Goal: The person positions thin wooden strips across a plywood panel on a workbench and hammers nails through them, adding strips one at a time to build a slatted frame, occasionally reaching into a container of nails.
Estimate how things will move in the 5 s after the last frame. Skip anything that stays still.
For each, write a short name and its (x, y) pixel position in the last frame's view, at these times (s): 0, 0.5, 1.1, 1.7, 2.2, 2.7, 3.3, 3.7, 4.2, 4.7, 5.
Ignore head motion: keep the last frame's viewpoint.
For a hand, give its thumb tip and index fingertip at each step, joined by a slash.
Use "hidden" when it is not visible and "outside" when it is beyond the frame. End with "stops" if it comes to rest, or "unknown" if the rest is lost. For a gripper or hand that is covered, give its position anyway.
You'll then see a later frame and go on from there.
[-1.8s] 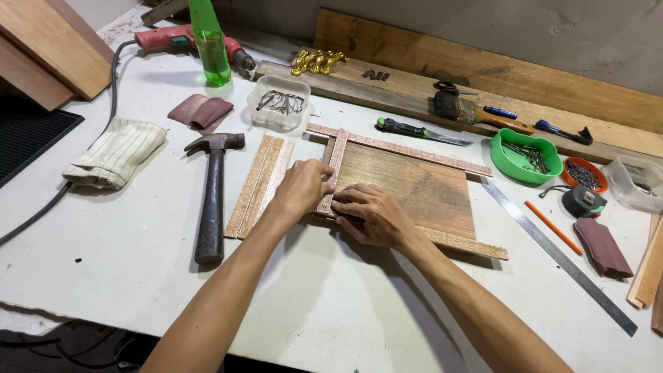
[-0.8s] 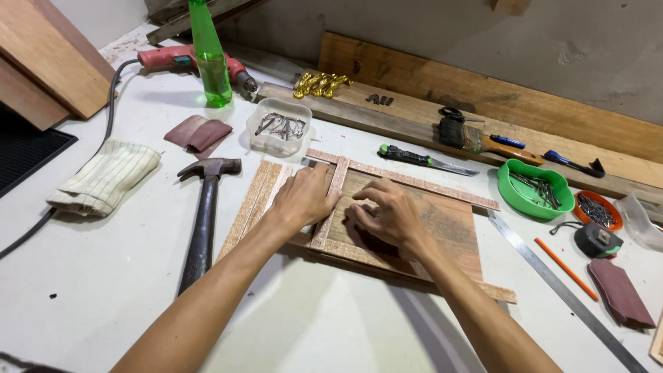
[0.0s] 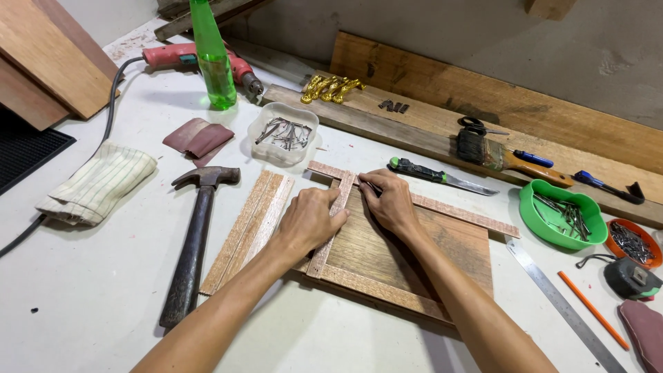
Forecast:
left hand: (344, 214)/(336, 191) (348, 216)/(336, 191) (318, 259)/(305, 250) (317, 261)/(305, 258) (319, 261)/(307, 259) (322, 260)/(309, 259) (323, 263)/(309, 260) (326, 252)/(307, 259) (310, 267)/(305, 263) (315, 268)/(313, 263) (322, 275)/(309, 269)
right hand: (362, 185)/(359, 177) (361, 185)/(362, 174) (334, 296)/(341, 274) (338, 291)/(342, 277) (337, 291)/(339, 278) (339, 289)/(339, 277) (339, 290)/(340, 277) (337, 290)/(339, 277) (337, 291)/(334, 272) (337, 289)/(334, 270) (338, 288)/(334, 264)

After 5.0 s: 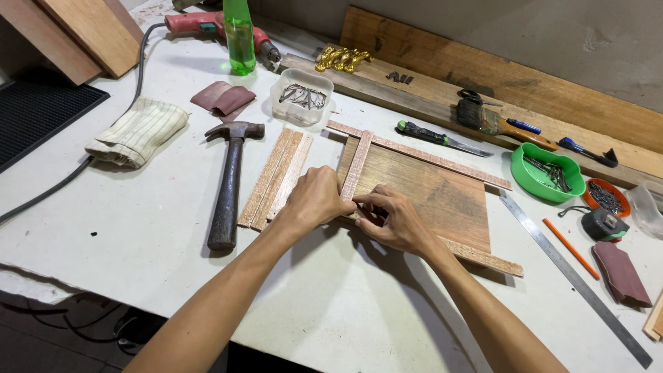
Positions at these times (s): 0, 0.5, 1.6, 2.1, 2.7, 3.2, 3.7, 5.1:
short thin wooden slat: (354, 172) (351, 171) (351, 171) (350, 170) (349, 170) (351, 171) (350, 170) (332, 156)
left hand: (346, 210)/(335, 205) (347, 209)/(333, 205) (342, 196)/(335, 200) (342, 194)/(336, 199) (342, 196)/(335, 198) (343, 196)/(335, 199) (338, 194)/(333, 195) (537, 264)/(532, 249)
right hand: (360, 221)/(356, 202) (360, 221)/(357, 201) (360, 219)/(358, 208) (360, 221)/(356, 207) (360, 222)/(354, 204) (360, 222)/(352, 204) (361, 221)/(357, 202) (570, 281)/(571, 262)

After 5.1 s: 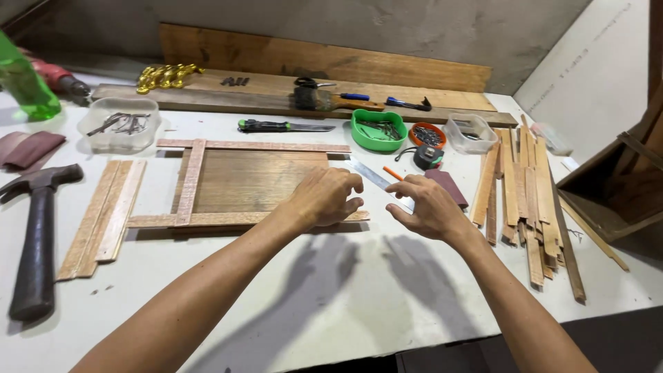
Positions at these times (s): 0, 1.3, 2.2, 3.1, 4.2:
short thin wooden slat: (191, 180) (191, 180) (191, 180) (191, 180) (212, 186)
small metal nail: hidden hidden (448, 109) (294, 132) (201, 121)
left hand: (361, 204)/(356, 193) (424, 118)/(421, 118) (447, 109)/(442, 111) (275, 128)/(276, 130) (194, 148)/(184, 129)
right hand: (391, 208)/(390, 192) (435, 122)/(434, 117) (453, 109)/(445, 113) (304, 123)/(299, 122) (207, 121)/(207, 120)

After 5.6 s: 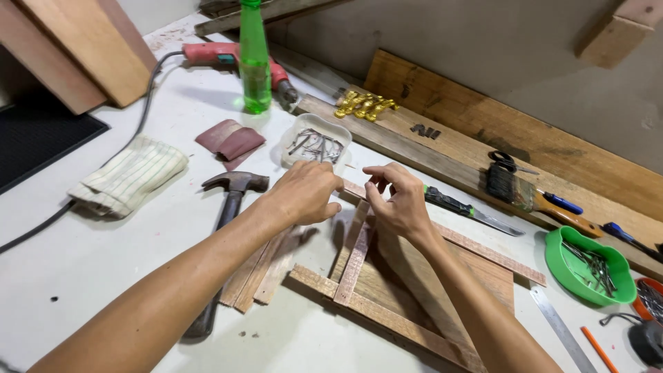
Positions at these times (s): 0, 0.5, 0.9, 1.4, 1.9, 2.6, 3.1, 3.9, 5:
claw hammer with dark handle: (225, 223) (225, 223) (225, 254) (224, 249) (312, 203) (313, 183) (310, 183) (321, 192) (335, 190)
left hand: (335, 209)/(336, 189) (223, 204)/(207, 199) (234, 226)/(213, 214) (255, 217)/(238, 210) (334, 207)/(326, 194) (343, 181)/(345, 166) (342, 182)/(350, 162) (353, 192)/(382, 170) (371, 188)/(395, 158)
right hand: (371, 185)/(366, 172) (252, 203)/(238, 172) (249, 190)/(238, 169) (279, 188)/(266, 166) (383, 219)/(394, 190) (374, 210)/(390, 198) (372, 213)/(388, 199) (371, 216)/(385, 203) (372, 213)/(384, 205)

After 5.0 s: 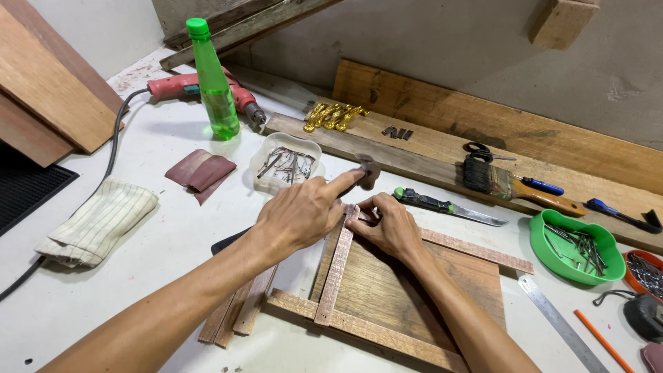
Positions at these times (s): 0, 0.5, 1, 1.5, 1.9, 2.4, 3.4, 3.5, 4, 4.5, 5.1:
claw hammer with dark handle: (300, 210) (301, 211) (296, 213) (302, 193) (303, 197) (295, 218) (239, 272) stops
left hand: (338, 203)/(358, 167) (337, 203)/(358, 167) (333, 202)/(354, 168) (335, 182)/(362, 159) (341, 196)/(363, 178) (322, 210)/(338, 181) (358, 250)/(328, 238) (363, 254)/(337, 245) (351, 239)/(339, 233) (349, 240)/(343, 229) (353, 252)/(329, 229)
right hand: (350, 224)/(362, 213) (349, 225)/(362, 212) (352, 224)/(365, 212) (351, 223)/(365, 210) (351, 224)/(364, 211) (350, 224)/(364, 211) (367, 217)/(368, 206) (366, 216)/(367, 206) (367, 215)/(368, 206) (366, 215)/(365, 201) (372, 220)/(375, 195)

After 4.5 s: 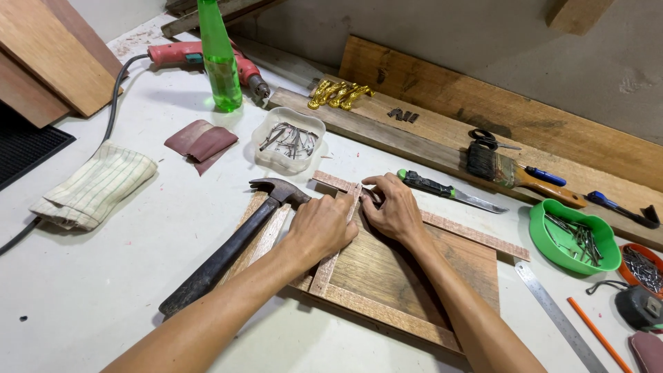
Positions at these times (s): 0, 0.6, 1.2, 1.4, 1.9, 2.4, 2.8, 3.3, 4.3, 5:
short thin wooden slat: (336, 239) (335, 245) (334, 258) (335, 257) (336, 258) (341, 257) (344, 259) (344, 259) hidden hidden
left hand: (348, 221)/(342, 210) (351, 233)/(328, 209) (328, 283)/(320, 263) (329, 281)/(324, 265) (333, 286)/(325, 267) (332, 284)/(324, 281) (421, 307)/(418, 280) outside outside outside
right hand: (366, 198)/(365, 184) (371, 203)/(376, 178) (336, 319)/(342, 303) (337, 318)/(341, 302) (336, 319)/(341, 305) (337, 319)/(345, 302) (431, 341)/(435, 309) outside outside outside

